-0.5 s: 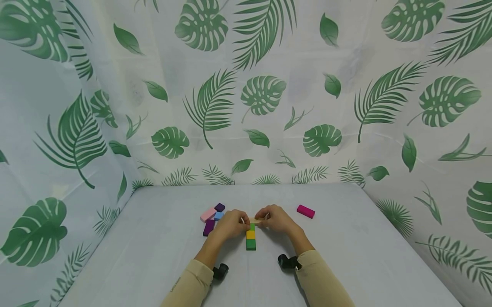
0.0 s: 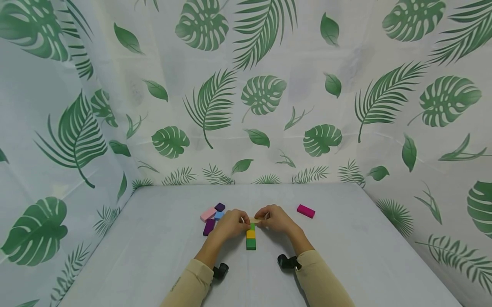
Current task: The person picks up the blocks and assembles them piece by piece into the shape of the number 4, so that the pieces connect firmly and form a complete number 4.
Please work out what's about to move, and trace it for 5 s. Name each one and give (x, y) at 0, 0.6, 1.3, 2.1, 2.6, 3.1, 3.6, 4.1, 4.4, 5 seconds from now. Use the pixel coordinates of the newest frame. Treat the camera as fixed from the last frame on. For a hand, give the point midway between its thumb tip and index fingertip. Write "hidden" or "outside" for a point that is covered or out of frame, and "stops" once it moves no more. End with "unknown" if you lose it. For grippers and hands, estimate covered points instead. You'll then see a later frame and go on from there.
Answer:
left hand: (258, 226) (249, 215) (231, 206) (225, 210) (221, 219) (219, 223) stops

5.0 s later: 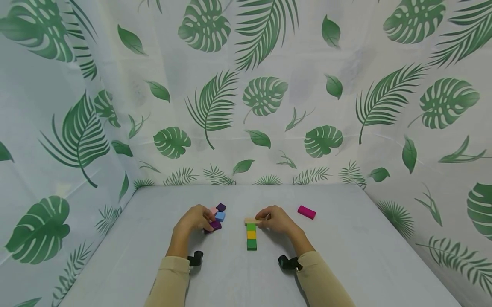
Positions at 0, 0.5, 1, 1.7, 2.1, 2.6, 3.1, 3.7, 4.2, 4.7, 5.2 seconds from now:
long purple block: (213, 227) (219, 227) (226, 226) (229, 225) (231, 223) (234, 222) stops
left hand: (221, 225) (228, 225) (234, 225) (238, 224) (240, 222) (242, 221) (243, 221) stops

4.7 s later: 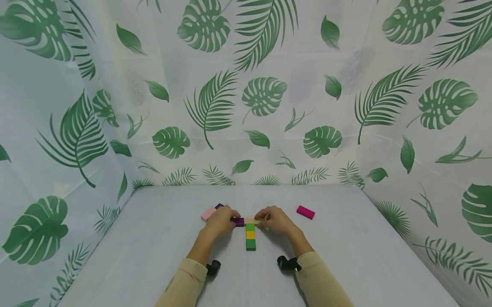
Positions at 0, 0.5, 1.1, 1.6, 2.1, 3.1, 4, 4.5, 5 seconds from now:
left hand: (246, 221) (246, 221) (238, 211) (229, 206) (229, 206) (231, 212) stops

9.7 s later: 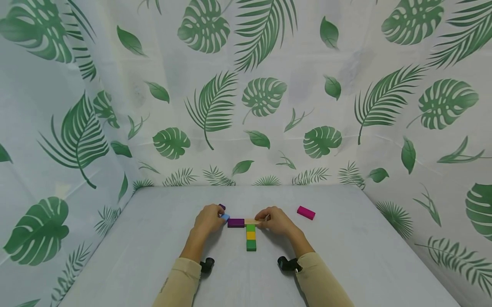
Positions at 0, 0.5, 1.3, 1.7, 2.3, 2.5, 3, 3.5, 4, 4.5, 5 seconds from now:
light pink rectangular block: hidden hidden (212, 213) (212, 213) (211, 213) (211, 213) (212, 213) (213, 210) (215, 204) (220, 203) (227, 201)
left hand: (233, 216) (232, 215) (220, 204) (221, 208) (221, 212) (221, 213) (221, 214) (222, 209) (224, 200) (231, 198) (238, 199)

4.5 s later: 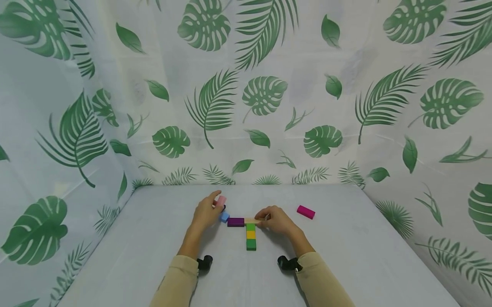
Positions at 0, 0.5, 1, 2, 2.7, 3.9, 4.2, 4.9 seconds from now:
light pink rectangular block: (220, 202) (227, 201) (230, 202) (231, 204) (231, 207) stops
left hand: (231, 198) (238, 198) (242, 200) (242, 203) stops

